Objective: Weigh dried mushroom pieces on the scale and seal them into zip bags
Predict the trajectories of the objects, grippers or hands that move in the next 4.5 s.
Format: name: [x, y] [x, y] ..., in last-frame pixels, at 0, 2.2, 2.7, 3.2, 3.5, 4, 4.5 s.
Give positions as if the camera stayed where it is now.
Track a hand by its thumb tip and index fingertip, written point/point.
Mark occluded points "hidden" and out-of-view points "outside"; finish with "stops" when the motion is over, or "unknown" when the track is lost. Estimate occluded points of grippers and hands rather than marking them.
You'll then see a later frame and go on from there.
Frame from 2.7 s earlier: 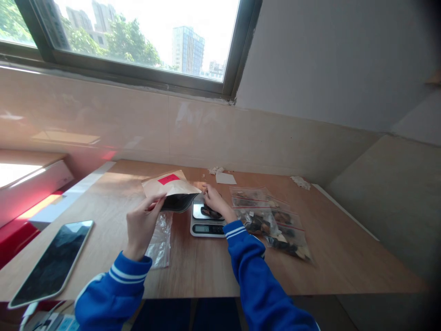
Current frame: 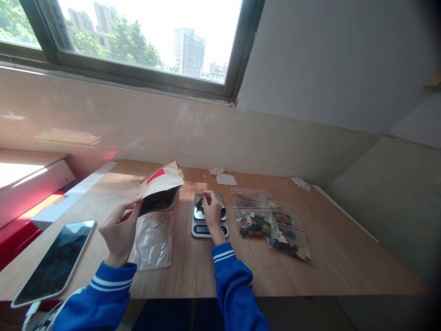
kraft paper pouch with red label: [161, 187] [167, 193] [169, 194] [169, 191] [172, 192] stops
left hand: [141, 202]/[138, 198] [157, 228]/[156, 226] [159, 228]/[158, 228] [155, 218]/[154, 217] [156, 216]/[156, 214] [159, 214]/[161, 212] [160, 211]/[161, 211]

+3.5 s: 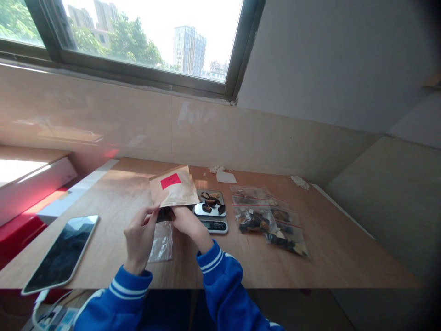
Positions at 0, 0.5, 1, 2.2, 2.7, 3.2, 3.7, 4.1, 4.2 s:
brown dried mushroom slice: hidden hidden hidden hidden hidden hidden [181, 209] [209, 206] [211, 206]
right hand: [170, 213]/[159, 204] [176, 206]/[166, 203] [203, 210]/[203, 202] [190, 217]/[185, 210] [180, 221]/[180, 217] [178, 217]/[181, 222] [178, 212]/[178, 211] [216, 206]/[213, 209] [218, 204]/[215, 207]

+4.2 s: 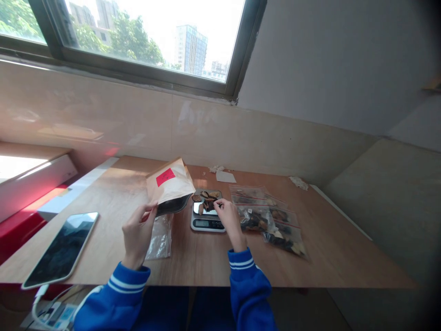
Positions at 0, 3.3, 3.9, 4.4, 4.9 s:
kraft paper pouch with red label: [170, 185] [174, 186] [177, 181] [172, 180] [185, 186]
small dark dried mushroom piece: hidden hidden [179, 203] [221, 194] hidden
left hand: [156, 208]/[156, 208] [158, 213]/[159, 212] [160, 199]/[162, 199] [157, 172]/[154, 170] [154, 170]/[153, 165]

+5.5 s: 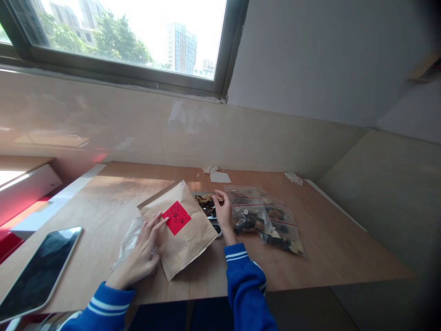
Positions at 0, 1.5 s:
kraft paper pouch with red label: [179, 227] [156, 183]
left hand: [153, 248]/[167, 220] [131, 182]/[127, 183]
right hand: [215, 195]/[215, 192] [228, 204]/[221, 201]

